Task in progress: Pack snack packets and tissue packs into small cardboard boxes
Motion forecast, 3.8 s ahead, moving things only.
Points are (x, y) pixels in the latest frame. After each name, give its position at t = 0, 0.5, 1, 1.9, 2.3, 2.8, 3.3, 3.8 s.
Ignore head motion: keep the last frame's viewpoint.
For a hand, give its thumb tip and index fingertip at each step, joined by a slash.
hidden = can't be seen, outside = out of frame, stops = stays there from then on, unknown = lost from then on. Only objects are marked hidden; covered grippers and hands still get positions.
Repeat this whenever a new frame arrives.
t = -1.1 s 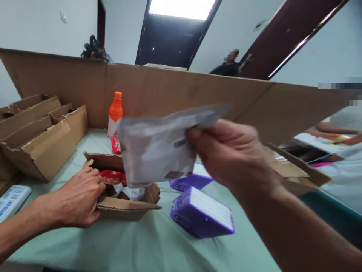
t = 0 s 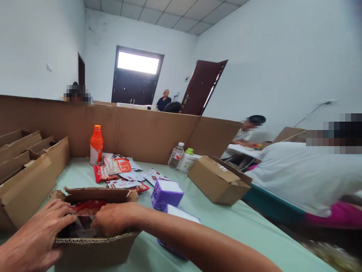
white sachet: (85, 228) (100, 230) (100, 230) hidden hidden hidden hidden hidden
white sachet: (122, 184) (122, 184) (122, 184) (115, 188) (102, 211) (93, 224) (91, 228) (96, 227)
left hand: (57, 241)/(80, 223) (52, 251)/(79, 232) (54, 255)/(82, 236) (56, 260)/(70, 253) (51, 253)/(71, 238) (53, 242)/(73, 207) (58, 254)/(83, 236) (61, 241)/(61, 206)
right hand: (105, 238)/(101, 242) (127, 184)/(121, 188) (135, 186)/(134, 187) (135, 181)/(137, 186) (121, 201)/(124, 209) (111, 225)/(111, 224) (113, 236)/(111, 245) (133, 219)/(124, 217)

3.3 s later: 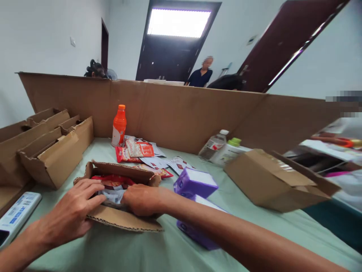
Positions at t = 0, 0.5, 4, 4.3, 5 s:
cardboard box with shiny tape: (120, 198) (119, 197) outside stops
purple tissue pack: (201, 224) (201, 224) (201, 224) (201, 224) (215, 209)
left hand: (87, 210)/(108, 201) (89, 202)/(88, 174) unknown
right hand: (133, 207)/(131, 213) (155, 196)/(145, 194) outside (295, 243)/(285, 220) (219, 220)/(217, 196)

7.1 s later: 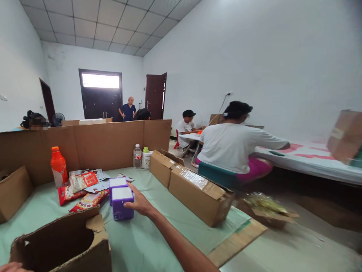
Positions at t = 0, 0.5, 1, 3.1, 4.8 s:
purple tissue pack: (122, 202) (121, 207) (105, 186) (40, 259) (40, 259)
purple tissue pack: (118, 185) (118, 185) hidden (73, 238) (80, 242)
right hand: (123, 206)/(124, 184) (125, 212)/(123, 197) (117, 196)/(120, 176) (71, 248)/(74, 213) (88, 271)/(83, 244)

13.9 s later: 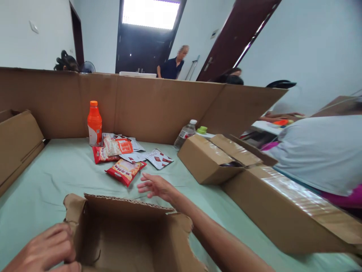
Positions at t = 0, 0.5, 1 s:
cardboard box with torn flaps: hidden (132, 247) (126, 256)
red and yellow snack packet: (126, 171) (159, 181) (132, 226)
right hand: (138, 171)/(139, 179) (160, 184)/(162, 187) (171, 241)/(164, 258)

